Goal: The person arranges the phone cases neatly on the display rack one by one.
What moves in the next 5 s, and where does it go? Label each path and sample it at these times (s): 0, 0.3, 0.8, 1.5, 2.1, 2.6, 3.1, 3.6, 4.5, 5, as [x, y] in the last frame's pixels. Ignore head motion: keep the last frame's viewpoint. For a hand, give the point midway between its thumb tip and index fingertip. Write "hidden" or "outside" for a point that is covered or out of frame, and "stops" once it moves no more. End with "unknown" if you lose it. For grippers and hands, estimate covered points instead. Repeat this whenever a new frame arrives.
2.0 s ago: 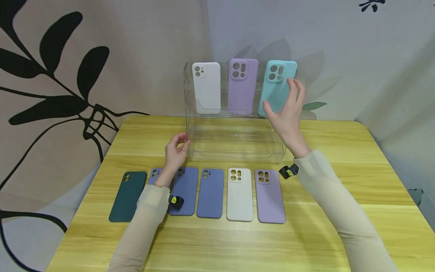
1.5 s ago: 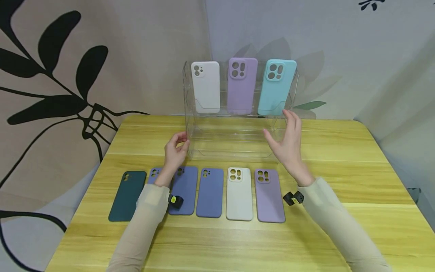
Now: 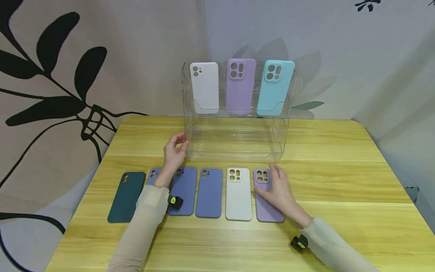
lavender phone case: [268, 196] [268, 196] [269, 196] [272, 193] [267, 180] [256, 165] [240, 151] [226, 134] [211, 106] [208, 107]
right hand: [258, 176] [257, 177] [256, 177] [258, 175] [255, 160] [246, 147] [232, 133] [218, 115] [205, 89] [201, 94]

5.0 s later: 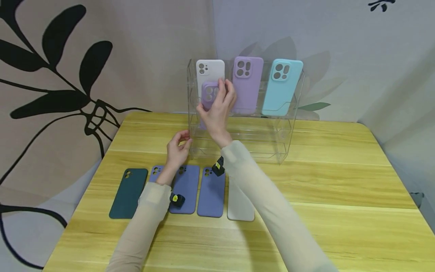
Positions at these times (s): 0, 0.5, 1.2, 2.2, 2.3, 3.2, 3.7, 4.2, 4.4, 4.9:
left hand: [186, 136] [187, 136] [186, 136] [187, 136] [187, 136] [187, 136] [187, 136] [187, 136] [187, 136] [179, 140]
right hand: [206, 91] [204, 96] [201, 97] [221, 101] [226, 103] [278, 117] [290, 122] stops

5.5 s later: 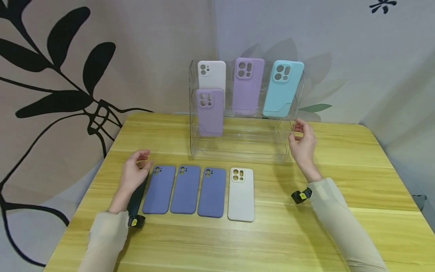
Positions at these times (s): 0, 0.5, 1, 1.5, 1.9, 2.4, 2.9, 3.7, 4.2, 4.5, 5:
dark green phone case: [135, 199] [135, 199] [131, 193] [130, 192] [138, 181] [157, 169] [176, 161] [215, 148] [240, 133] [248, 119] [248, 109]
left hand: [148, 157] [135, 170] [135, 174] [133, 173] [138, 162] [157, 149] [175, 140] [215, 130] [241, 114] [246, 100] [246, 91]

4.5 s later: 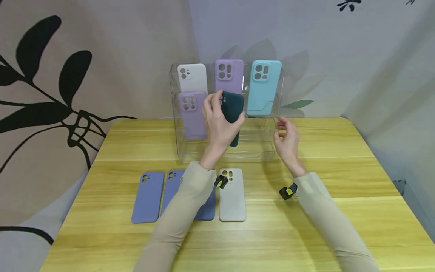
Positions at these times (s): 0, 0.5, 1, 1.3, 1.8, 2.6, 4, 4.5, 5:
dark green phone case: [230, 119] [230, 110] [229, 112] [229, 114] stops
left hand: [228, 101] [227, 92] [226, 95] [226, 98] [227, 101] [227, 101] [186, 138] [164, 155] [154, 168]

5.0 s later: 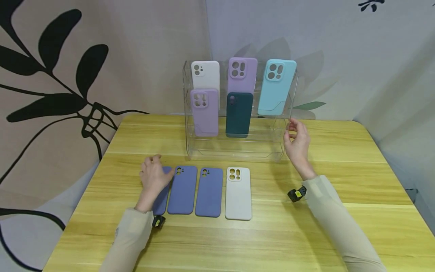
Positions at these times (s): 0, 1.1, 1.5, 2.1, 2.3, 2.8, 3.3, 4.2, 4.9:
periwinkle blue phone case: [158, 191] [157, 190] [157, 186] [168, 176] [174, 172] [193, 162] [214, 154] [257, 134] [268, 108]
left hand: [163, 162] [161, 171] [161, 166] [171, 155] [178, 151] [195, 142] [216, 137] [263, 116] [273, 90]

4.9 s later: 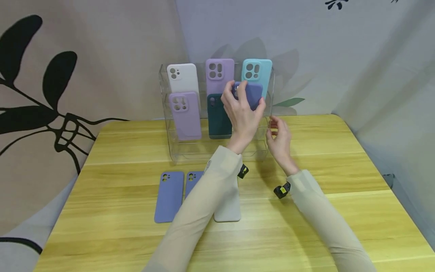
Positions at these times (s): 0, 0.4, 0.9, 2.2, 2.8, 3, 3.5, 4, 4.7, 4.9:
periwinkle blue phone case: [247, 108] [249, 108] [252, 113] stops
left hand: [251, 90] [253, 90] [255, 97] [252, 101] [227, 118] [218, 127] [191, 144] [175, 160] [168, 178] [169, 179]

